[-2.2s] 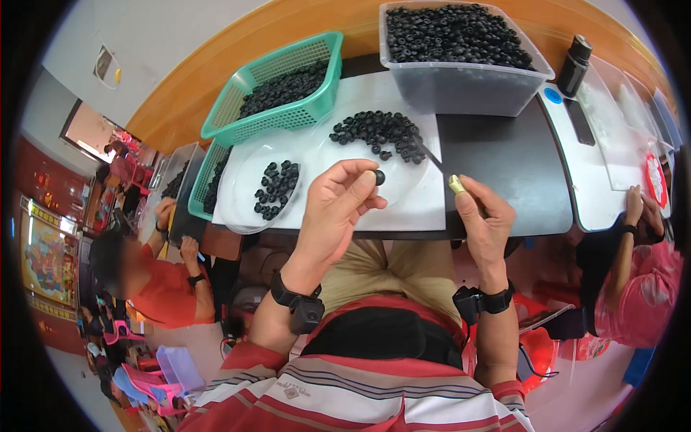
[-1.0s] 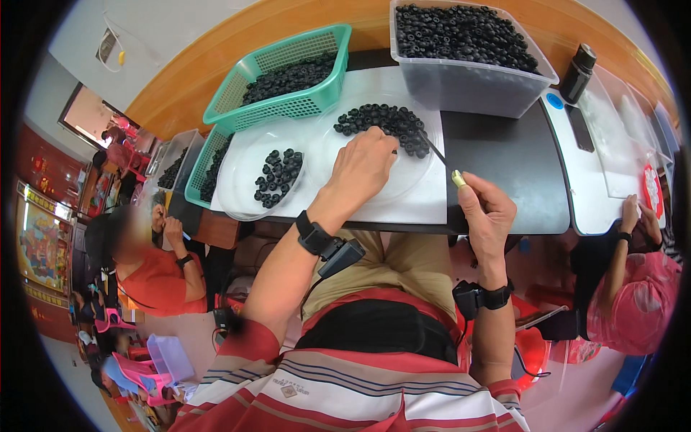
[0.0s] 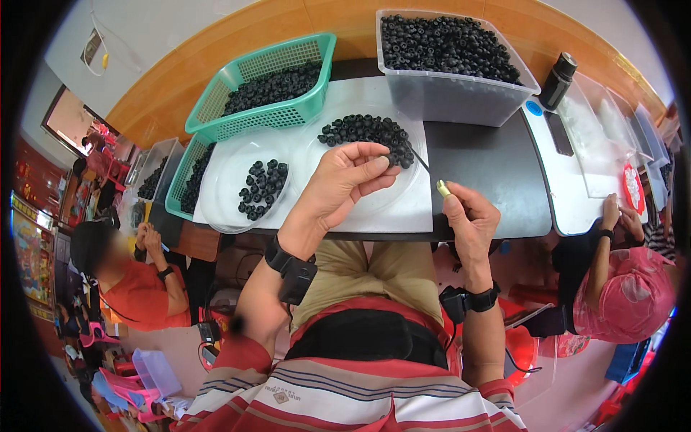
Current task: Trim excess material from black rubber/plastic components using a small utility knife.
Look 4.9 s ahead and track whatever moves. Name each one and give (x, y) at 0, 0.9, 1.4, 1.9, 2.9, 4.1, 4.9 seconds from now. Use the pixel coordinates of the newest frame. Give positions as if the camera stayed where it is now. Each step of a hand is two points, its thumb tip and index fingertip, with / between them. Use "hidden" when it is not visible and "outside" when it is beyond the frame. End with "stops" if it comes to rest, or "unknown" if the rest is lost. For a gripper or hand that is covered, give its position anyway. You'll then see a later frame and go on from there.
small knife with yellow-green handle: (441, 186) (424, 194) (454, 172) (440, 179) (444, 179) (442, 182) (426, 191)
small black rubber ring: (391, 160) (393, 163) (403, 190) (368, 186) hidden hidden hidden
left hand: (382, 161)/(386, 151) (377, 165)/(387, 158) (385, 187)/(400, 180) (356, 187)/(363, 178) (359, 149)/(358, 142) (384, 172)/(384, 160) (379, 156)/(388, 152)
right hand: (446, 199)/(447, 186) (427, 209)/(435, 189) (457, 185)/(460, 172) (446, 194)/(447, 180) (450, 193)/(450, 181) (449, 196)/(449, 183) (432, 207)/(436, 191)

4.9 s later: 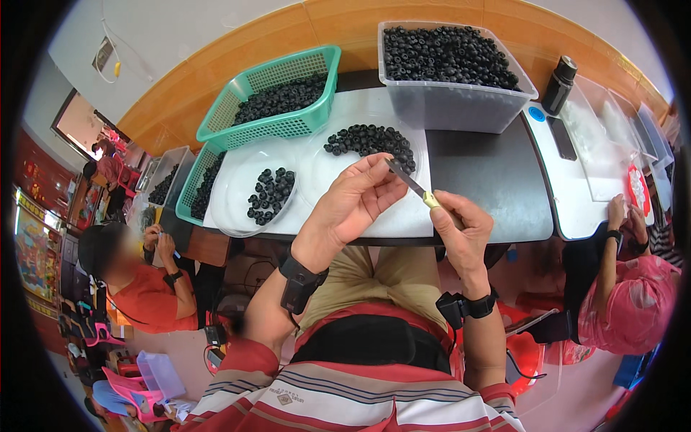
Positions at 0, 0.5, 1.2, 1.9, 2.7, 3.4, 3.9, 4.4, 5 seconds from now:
small knife with yellow-green handle: (426, 197) (424, 201) (406, 204) (433, 187) (446, 185) (446, 186) (437, 192) (426, 197) (436, 199)
small black rubber ring: (392, 164) (390, 172) (369, 173) (343, 184) hidden hidden hidden hidden hidden
small black rubber ring: hidden hidden hidden hidden hidden (404, 176) (399, 162) (400, 167) (403, 179)
left hand: (381, 163)/(390, 160) (375, 174)/(388, 167) (355, 175)/(367, 167) (329, 185)/(335, 178) (387, 185)/(388, 170) (404, 182)/(401, 174) (392, 164)/(401, 155) (388, 170)/(398, 161) (392, 182)/(402, 171)
right hand: (432, 212)/(437, 197) (430, 215)/(436, 198) (412, 221)/(419, 199) (438, 202)/(442, 188) (451, 199)/(450, 187) (450, 200)/(451, 189) (442, 206)/(444, 193) (427, 212)/(435, 195) (440, 215)/(446, 196)

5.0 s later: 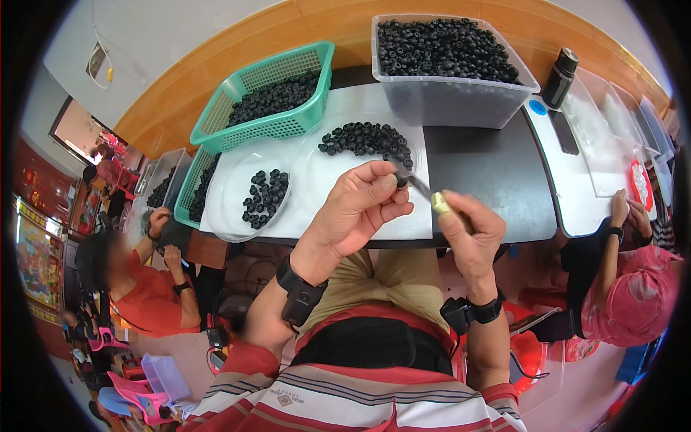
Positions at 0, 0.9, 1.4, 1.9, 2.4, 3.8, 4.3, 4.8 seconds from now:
small knife with yellow-green handle: (435, 200) (448, 183) (449, 183) (450, 184) (452, 185) (440, 182) stops
small black rubber ring: (401, 180) (366, 194) hidden hidden hidden hidden hidden hidden
small black rubber ring: hidden hidden hidden hidden (405, 169) (345, 183) (285, 178) hidden
left hand: (388, 183)/(399, 172) (362, 203)/(364, 188) (264, 192)/(258, 180) (394, 178)/(396, 162) (401, 178)/(402, 164) (338, 189)/(341, 177) (286, 184)/(282, 172) (336, 159)/(338, 149)
right hand: (440, 216)/(445, 196) (451, 198)/(454, 183) (455, 196)/(455, 183) (455, 197)/(456, 184) (458, 199)/(459, 185) (445, 195)/(446, 183) stops

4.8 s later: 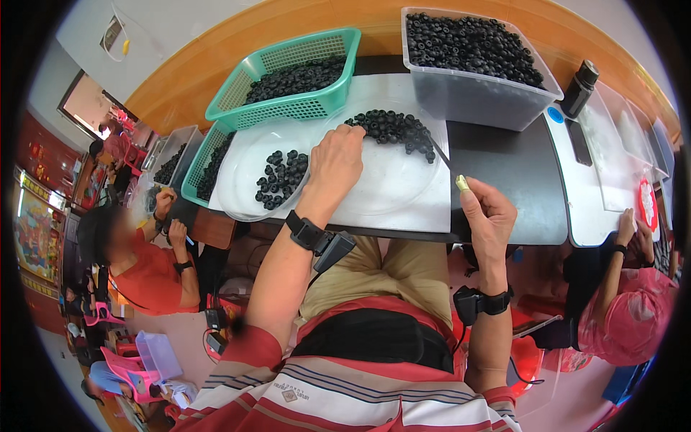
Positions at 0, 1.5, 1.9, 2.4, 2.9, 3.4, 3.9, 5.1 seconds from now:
small knife with yellow-green handle: (460, 180) (459, 181) (447, 170) (422, 161) (421, 160) (427, 162) (417, 185) (453, 178)
small black rubber ring: hidden hidden (384, 161) (405, 177) (405, 180) (413, 181) (399, 163) (370, 179)
left hand: (357, 146)/(360, 136) (363, 162)/(366, 154) (380, 167)/(380, 159) (398, 167)/(406, 165) (392, 178)/(401, 171) (399, 182)/(409, 173) (383, 167)/(392, 162) (362, 183)/(365, 172)
right hand: (465, 194)/(465, 183) (463, 195)/(464, 183) (450, 183)/(452, 171) (412, 181)/(422, 158) (414, 179)/(422, 159) (422, 183)/(428, 163) (418, 199)/(425, 179) (453, 192)/(457, 178)

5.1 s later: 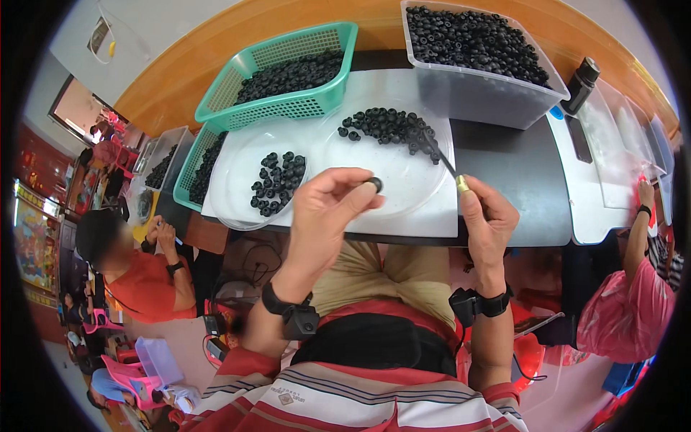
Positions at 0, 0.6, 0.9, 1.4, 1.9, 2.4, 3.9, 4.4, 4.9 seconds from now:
small knife with yellow-green handle: (459, 181) (465, 178) (463, 179) (463, 179) (443, 189) (442, 194) (459, 176) stops
small black rubber ring: hidden hidden hidden (377, 144) (404, 158) (412, 163) hidden hidden hidden
small black rubber ring: hidden hidden hidden hidden (339, 139) (339, 139) (336, 139) (347, 139) (387, 155)
left hand: (365, 190)/(368, 177) (292, 175)/(286, 164) (352, 144)/(354, 132) (373, 151)/(376, 141) (393, 158)/(399, 153) (393, 167)/(406, 159) (337, 145)/(335, 130) (342, 145)/(345, 133) (384, 163)/(387, 151)
right hand: (460, 196)/(462, 181) (471, 190)/(469, 178) (469, 191)/(467, 178) (469, 192)/(468, 178) (449, 204)/(452, 189) (443, 208)/(451, 188) (464, 188)/(463, 178) stops

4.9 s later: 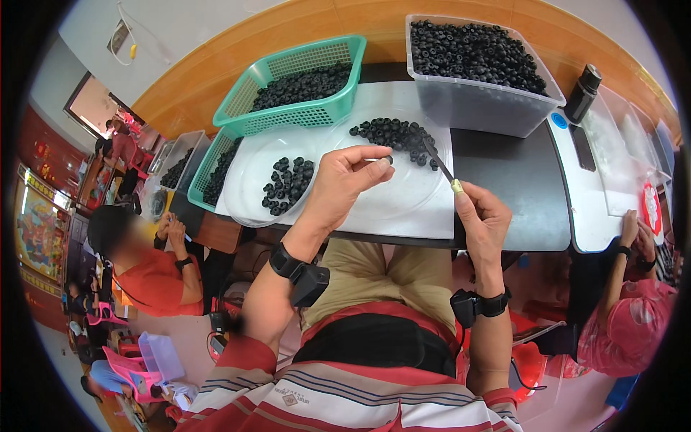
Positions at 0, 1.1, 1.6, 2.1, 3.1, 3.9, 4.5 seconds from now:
small knife with yellow-green handle: (455, 184) (434, 202) (438, 201) (458, 185) (456, 187) (455, 186) (449, 194)
small black rubber ring: (389, 160) (403, 171) (406, 173) (407, 184) hidden hidden hidden
left hand: (385, 167)/(389, 157) (390, 171)/(401, 167) (394, 173)/(407, 171) (396, 180)/(409, 182) (292, 176)/(286, 164) (393, 157)/(394, 146) (405, 177)/(407, 163)
right hand: (459, 196)/(459, 185) (439, 214)/(441, 199) (442, 214)/(445, 199) (461, 198)/(461, 185) (460, 199)/(459, 188) (459, 199)/(459, 188) (453, 206)/(453, 194)

